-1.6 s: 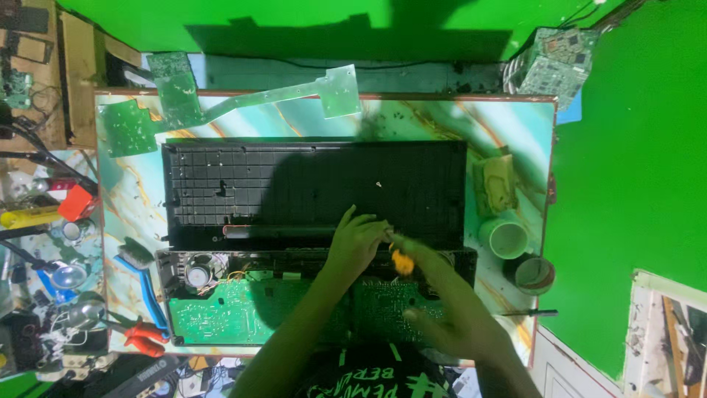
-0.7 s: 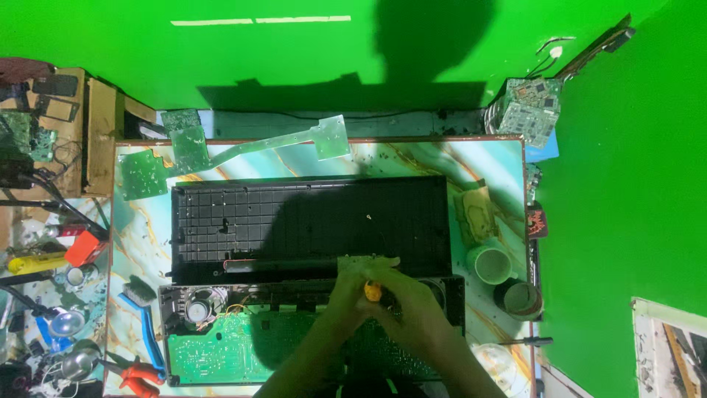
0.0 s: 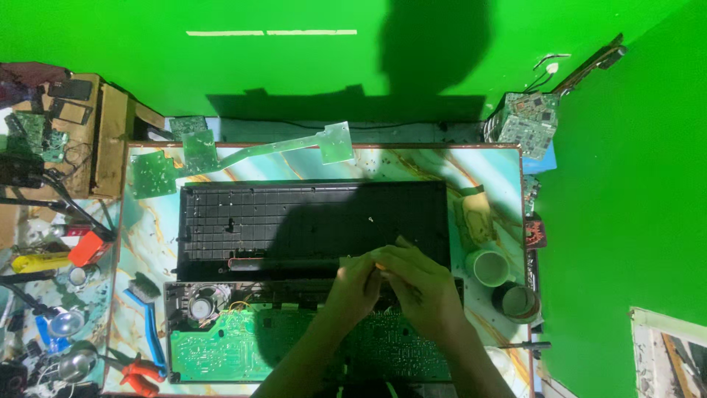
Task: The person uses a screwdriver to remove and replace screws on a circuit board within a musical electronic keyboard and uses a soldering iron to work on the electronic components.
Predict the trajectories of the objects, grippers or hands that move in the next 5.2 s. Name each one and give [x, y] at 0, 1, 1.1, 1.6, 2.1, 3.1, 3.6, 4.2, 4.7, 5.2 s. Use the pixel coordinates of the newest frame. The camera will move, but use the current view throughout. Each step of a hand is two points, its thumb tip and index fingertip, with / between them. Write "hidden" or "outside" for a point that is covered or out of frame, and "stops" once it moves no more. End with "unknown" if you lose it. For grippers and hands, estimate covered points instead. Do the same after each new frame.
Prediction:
orange-handled screwdriver: [380, 268] [380, 283] [377, 280] [379, 282] [369, 283] [392, 275] [391, 272] [376, 273] [371, 277] [383, 277]
left hand: [380, 267]/[387, 254] [385, 282]/[384, 266] [382, 279]/[382, 264] [382, 279]/[382, 268] [372, 281]/[376, 271] [383, 275]/[394, 264] [382, 274]/[388, 259] [378, 272]/[381, 251] [372, 275]/[375, 262] [374, 279]/[381, 266]
right hand: [386, 273]/[380, 253] [374, 290]/[374, 272] [376, 300]/[372, 271] [382, 297]/[371, 276] [376, 296]/[365, 283] [386, 288]/[389, 266] [389, 282]/[388, 265] [381, 285]/[378, 268] [377, 291]/[367, 275] [378, 287]/[382, 268]

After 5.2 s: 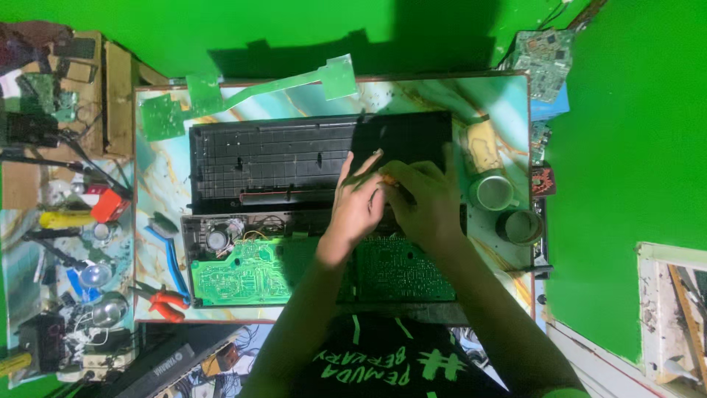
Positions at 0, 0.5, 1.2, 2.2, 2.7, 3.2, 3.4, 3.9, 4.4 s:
orange-handled screwdriver: [388, 179] [394, 172] [388, 174] [391, 178] [372, 178] [351, 238] [324, 260] [212, 337] [109, 391]
left hand: [380, 186]/[386, 174] [389, 182]/[393, 166] [380, 185]/[385, 166] [385, 185]/[391, 173] [379, 185]/[386, 177] [359, 248]/[354, 255] [334, 273]/[332, 272] [230, 343]/[230, 348] [118, 387]/[129, 384]
right hand: [383, 182]/[387, 163] [397, 182]/[396, 162] [386, 183]/[388, 162] [390, 185]/[393, 170] [407, 195]/[414, 162] [388, 244]/[390, 244] [374, 258]/[377, 261] [275, 323]/[274, 316] [165, 385]/[161, 369]

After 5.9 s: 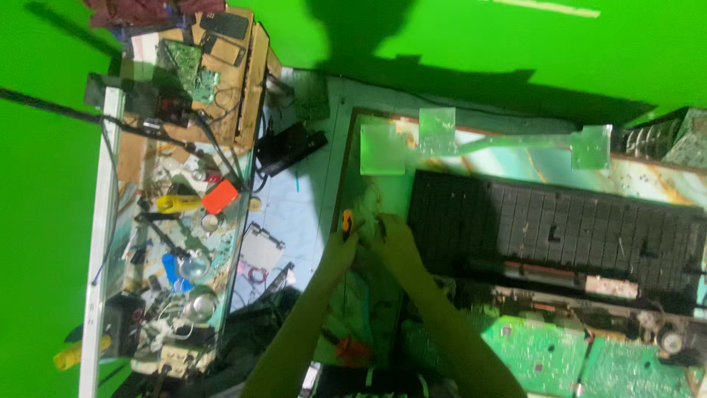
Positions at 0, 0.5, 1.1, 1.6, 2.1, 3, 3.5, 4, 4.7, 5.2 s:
orange-handled screwdriver: [346, 234] [351, 224] [360, 233] [384, 270] [494, 395] outside outside outside outside outside
small metal screw: hidden hidden hidden hidden hidden hidden hidden [635, 356] [664, 365] [685, 384]
left hand: [356, 233]/[362, 221] [356, 230]/[351, 211] [348, 218]/[367, 233] [382, 258]/[389, 261] [480, 369]/[485, 373] outside outside/[615, 391] [626, 361]/[626, 349] [656, 370]/[653, 361] [684, 392]/[682, 383]
right hand: [377, 232]/[379, 218] [376, 227]/[375, 215] [376, 230]/[381, 218] [407, 276]/[407, 263] outside outside outside outside outside outside

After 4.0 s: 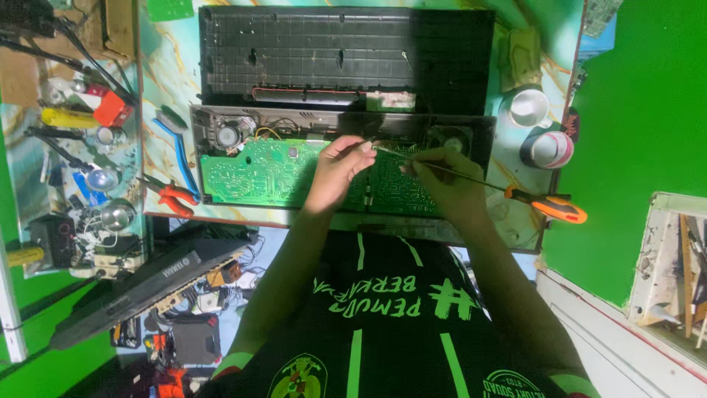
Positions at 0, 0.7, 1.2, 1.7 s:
orange-handled screwdriver: [503, 191] [525, 165] [523, 158] [512, 151]
small metal screw: [372, 145] [392, 146] [393, 152] [388, 153]
left hand: [363, 150]/[365, 140] [384, 150]/[384, 144] [392, 159]/[392, 152] [387, 160]/[386, 150]
right hand: [417, 165]/[416, 158] [431, 152]/[431, 150] stops

